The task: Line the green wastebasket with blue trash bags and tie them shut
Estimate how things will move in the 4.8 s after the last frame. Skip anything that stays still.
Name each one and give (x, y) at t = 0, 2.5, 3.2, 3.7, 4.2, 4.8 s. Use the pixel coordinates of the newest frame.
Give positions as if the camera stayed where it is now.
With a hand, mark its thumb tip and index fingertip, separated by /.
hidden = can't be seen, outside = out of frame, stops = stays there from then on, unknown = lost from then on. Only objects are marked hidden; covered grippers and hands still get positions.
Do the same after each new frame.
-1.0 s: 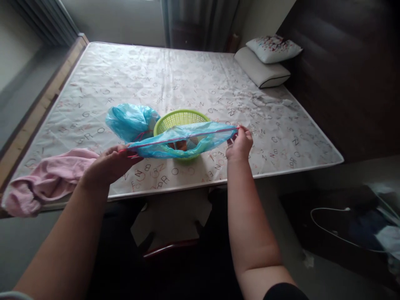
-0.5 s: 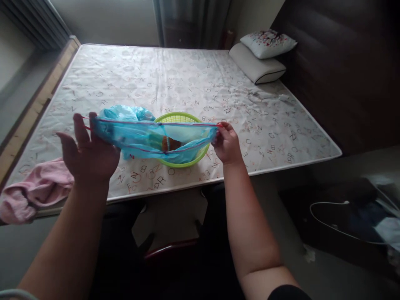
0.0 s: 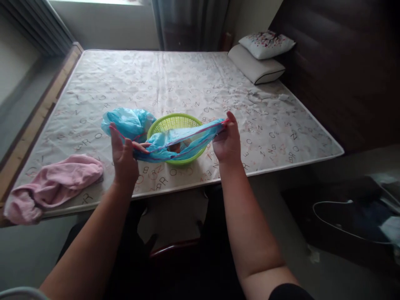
blue trash bag with red drawstring: (178, 142) (151, 151) (166, 154) (170, 153) (166, 154) (162, 151)
left hand: (127, 137)/(112, 123) (112, 140)/(87, 131) (167, 160)/(157, 155) (164, 155)/(172, 154) (160, 154)/(164, 156) (176, 163)/(166, 144)
right hand: (226, 119)/(226, 113) (171, 130)/(160, 144) (150, 147)/(156, 150) (185, 117)/(180, 132) (148, 149)/(152, 153) (167, 124)/(170, 134)

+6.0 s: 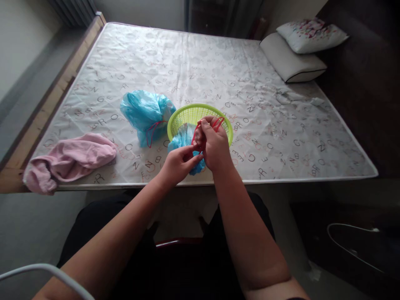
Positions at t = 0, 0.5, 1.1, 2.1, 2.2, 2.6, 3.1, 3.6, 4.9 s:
blue trash bag with red drawstring: (186, 145) (187, 151) (186, 149) (186, 148) (187, 148) (189, 148) (189, 143) (200, 140) (189, 143)
left hand: (202, 156)/(202, 152) (197, 153)/(194, 156) (181, 137)/(179, 140) (178, 136)/(173, 135) (179, 137)/(173, 135) (180, 144)/(178, 141) (193, 156)/(197, 155) (184, 146)/(187, 149) (183, 147)/(175, 134)
right hand: (203, 114)/(200, 123) (184, 128)/(188, 133) (187, 144)/(196, 146) (188, 144)/(187, 134) (188, 142)/(187, 136) (186, 137)/(182, 140) (198, 127)/(197, 132) (252, 125)/(246, 125) (197, 140)/(197, 143)

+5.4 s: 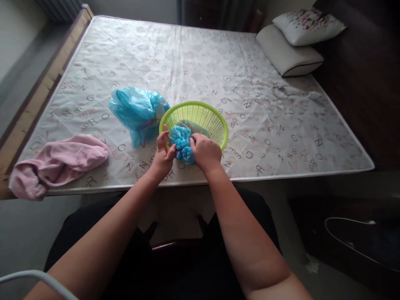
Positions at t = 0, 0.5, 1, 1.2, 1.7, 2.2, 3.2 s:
blue trash bag with red drawstring: (184, 141) (184, 141) (184, 141) (184, 141) (184, 141) (183, 141) (198, 129)
left hand: (176, 145)/(168, 133) (176, 145)/(168, 133) (175, 145)/(168, 133) (176, 145)/(168, 133) (175, 145)/(168, 133) (175, 145)/(168, 133) (166, 144)/(163, 137)
right hand: (191, 139)/(192, 141) (191, 139)/(192, 141) (191, 138)/(192, 141) (191, 138)/(192, 141) (190, 136)/(192, 141) (189, 134)/(191, 141) (218, 120)/(205, 112)

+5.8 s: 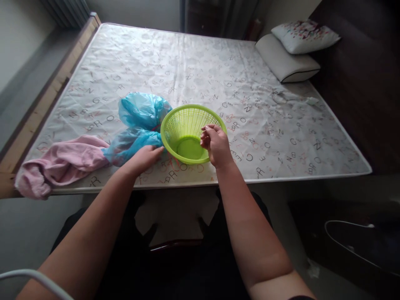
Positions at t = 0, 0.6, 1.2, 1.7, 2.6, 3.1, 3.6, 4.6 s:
left hand: (163, 149)/(161, 151) (162, 138)/(161, 131) (172, 150)/(160, 131) (172, 147)/(159, 130) stops
right hand: (206, 127)/(205, 129) (213, 134)/(221, 124) (208, 136)/(210, 131) (209, 136)/(209, 133) (209, 136)/(210, 133) (210, 136)/(209, 133) (211, 135)/(210, 133) (226, 130)/(224, 128)

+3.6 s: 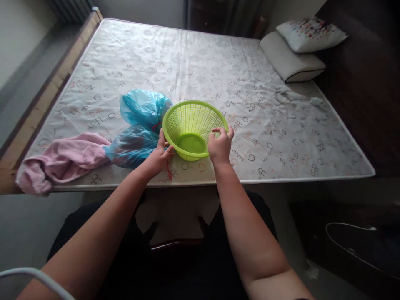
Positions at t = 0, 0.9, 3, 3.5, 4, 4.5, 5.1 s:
blue trash bag with red drawstring: (132, 147) (132, 147) (135, 148) (142, 153) (143, 150) (141, 149) (145, 151)
green plastic wastebasket: (196, 130) (204, 133) (209, 134) (209, 133) (216, 126) stops
right hand: (213, 135)/(212, 132) (229, 130)/(227, 127) (235, 133)/(233, 126) (232, 135)/(229, 128) (197, 140)/(189, 135) (187, 147)/(181, 146) (178, 151)/(172, 138)

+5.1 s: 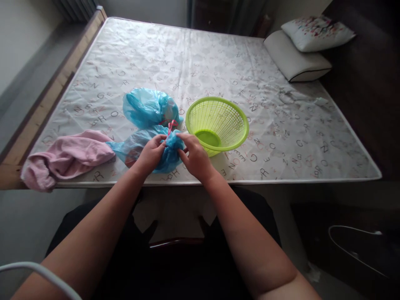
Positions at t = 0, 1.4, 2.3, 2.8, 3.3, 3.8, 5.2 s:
blue trash bag with red drawstring: (147, 149) (148, 148) (150, 148) (151, 149) (154, 151) (158, 152) (154, 157)
left hand: (171, 140)/(170, 140) (174, 146)/(172, 146) (175, 144)/(174, 141) (169, 140)/(168, 139) (148, 131)/(147, 130) (125, 128)/(116, 120) (154, 130)/(156, 146)
right hand: (180, 150)/(174, 136) (183, 150)/(179, 147) (176, 156)/(173, 143) (182, 150)/(176, 146) (178, 155)/(188, 160) (184, 152)/(181, 141) (173, 161)/(170, 163)

